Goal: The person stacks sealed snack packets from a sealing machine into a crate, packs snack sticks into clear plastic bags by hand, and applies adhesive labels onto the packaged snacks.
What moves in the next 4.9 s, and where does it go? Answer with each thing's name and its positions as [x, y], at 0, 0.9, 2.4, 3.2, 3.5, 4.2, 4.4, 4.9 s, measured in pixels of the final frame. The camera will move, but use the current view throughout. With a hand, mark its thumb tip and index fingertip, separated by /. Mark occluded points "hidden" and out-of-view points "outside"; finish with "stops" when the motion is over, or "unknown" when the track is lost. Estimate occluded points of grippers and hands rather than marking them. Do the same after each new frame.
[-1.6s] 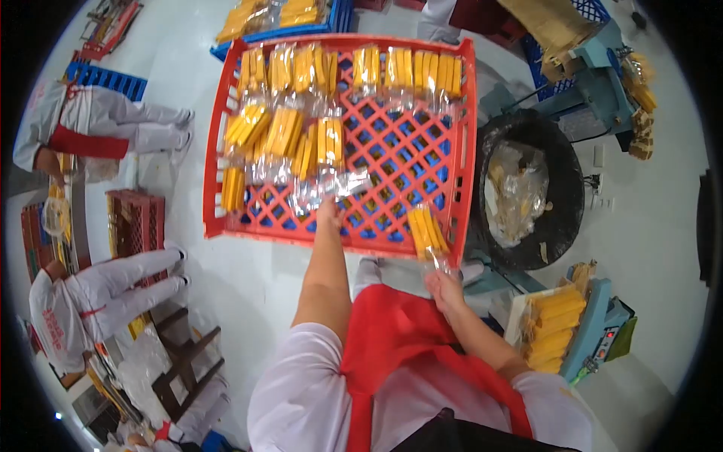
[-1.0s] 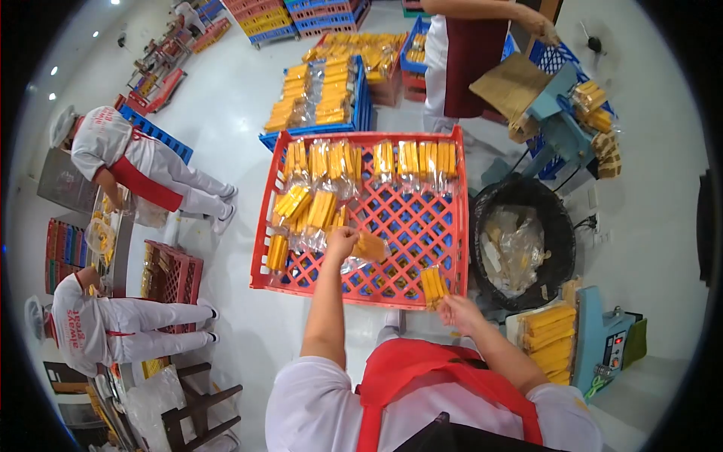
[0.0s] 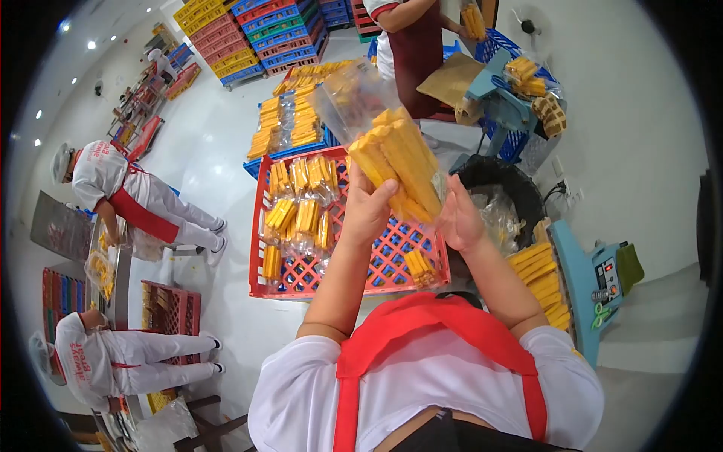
clear bag of yellow snack sticks with label: [390, 156] [401, 160] [422, 179] [420, 223] [415, 241] [437, 291] [442, 290] [435, 279]
left hand: [398, 179]/[368, 137] [384, 165]/[396, 147] [419, 230]/[416, 175] [357, 239]/[380, 193] [374, 270]/[392, 224] [394, 301]/[413, 272] [401, 293]/[418, 262] [409, 295]/[406, 234]
right hand: [454, 176]/[426, 163] [435, 207]/[434, 177] [470, 213]/[493, 163] [493, 188]/[492, 197] [499, 200]/[499, 210] [505, 296]/[490, 286] [488, 300]/[481, 289] [475, 296]/[472, 284]

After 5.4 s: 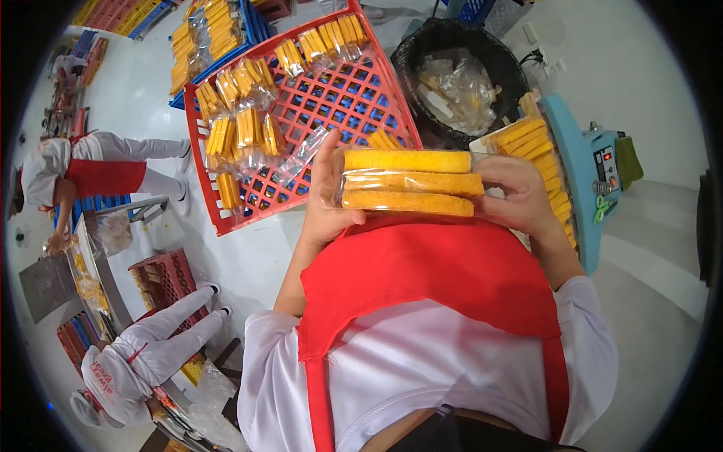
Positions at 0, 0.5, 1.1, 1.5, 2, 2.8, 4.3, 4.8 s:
clear bag of yellow snack sticks with label: [409, 183] [400, 183] [394, 193] [388, 192] [389, 193] [397, 202] [384, 204] [398, 201]
single yellow snack stick: hidden hidden hidden hidden hidden hidden [415, 196] [450, 186]
left hand: [365, 223]/[335, 130] [355, 231]/[317, 129] [338, 234]/[311, 139] [328, 231]/[306, 145] [326, 227]/[316, 153] [344, 190]/[378, 177] [332, 190]/[371, 177] [327, 193]/[364, 177]
right hand: [477, 200]/[477, 182] [477, 195]/[472, 172] [477, 210]/[474, 185] [467, 209]/[464, 185] [466, 202]/[460, 173] [474, 208]/[470, 186] [471, 214]/[442, 196] [516, 189]/[506, 171]

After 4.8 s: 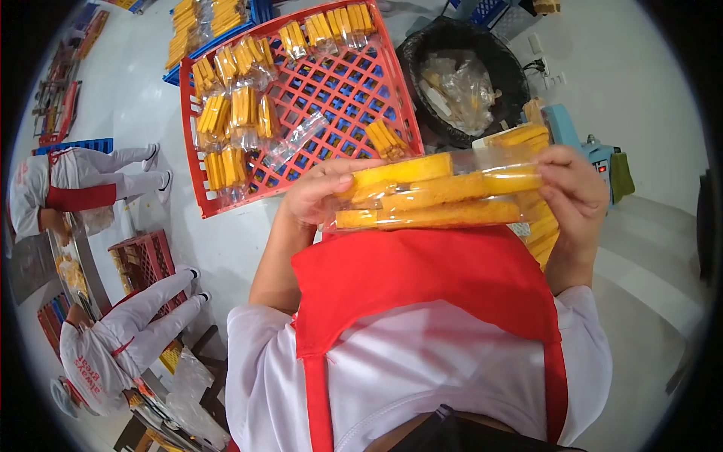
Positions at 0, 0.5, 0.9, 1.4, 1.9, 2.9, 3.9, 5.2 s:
clear bag of yellow snack sticks with label: [418, 193] [418, 190] [426, 169] [460, 149] [467, 177] [453, 197] [450, 197] [440, 48]
single yellow snack stick: [486, 183] [528, 180] [588, 166] [555, 181] [552, 175] stops
left hand: [346, 179]/[383, 165] [349, 174]/[384, 164] [355, 147]/[388, 138] [411, 119]/[432, 118] [432, 142]/[448, 144] [436, 174]/[453, 168] [423, 170]/[442, 167] [380, 28]/[413, 14]
right hand: [537, 192]/[533, 175] [583, 192]/[587, 175] [608, 204]/[611, 194] [573, 201]/[578, 195] [530, 222]/[526, 206] [498, 232]/[496, 206] [510, 225]/[504, 198] [568, 201]/[566, 186]

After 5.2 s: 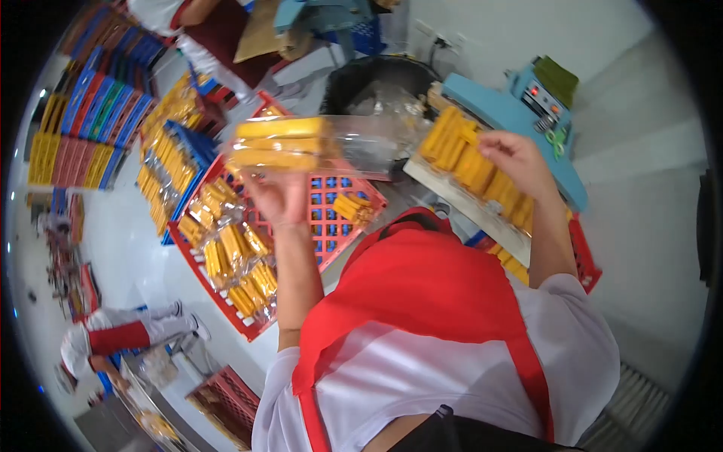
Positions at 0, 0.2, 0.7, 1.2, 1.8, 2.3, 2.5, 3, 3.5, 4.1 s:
clear bag of yellow snack sticks with label: [288, 145] [276, 133] [270, 114] [282, 116] [317, 118] [307, 154] [305, 148] [302, 164] [287, 146] [338, 126]
single yellow snack stick: [479, 139] [486, 146] [428, 137] [377, 122] [342, 92] [317, 118] hidden hidden hidden hidden
left hand: [237, 171]/[257, 135] [237, 160]/[252, 131] [227, 132]/[239, 100] [248, 140]/[259, 102] [293, 139]/[300, 100] [240, 155]/[239, 126] [246, 151]/[258, 129] [259, 163]/[283, 152] [318, 163]/[251, 131] [301, 114]/[328, 99]
right hand: [484, 164]/[474, 151] [507, 168]/[504, 153] [469, 166]/[465, 140] [417, 149]/[412, 124] [403, 138]/[401, 102] [394, 169]/[379, 124] [376, 160]/[353, 120] [331, 184]/[316, 162] [269, 106]/[280, 112] [304, 90]/[307, 106]

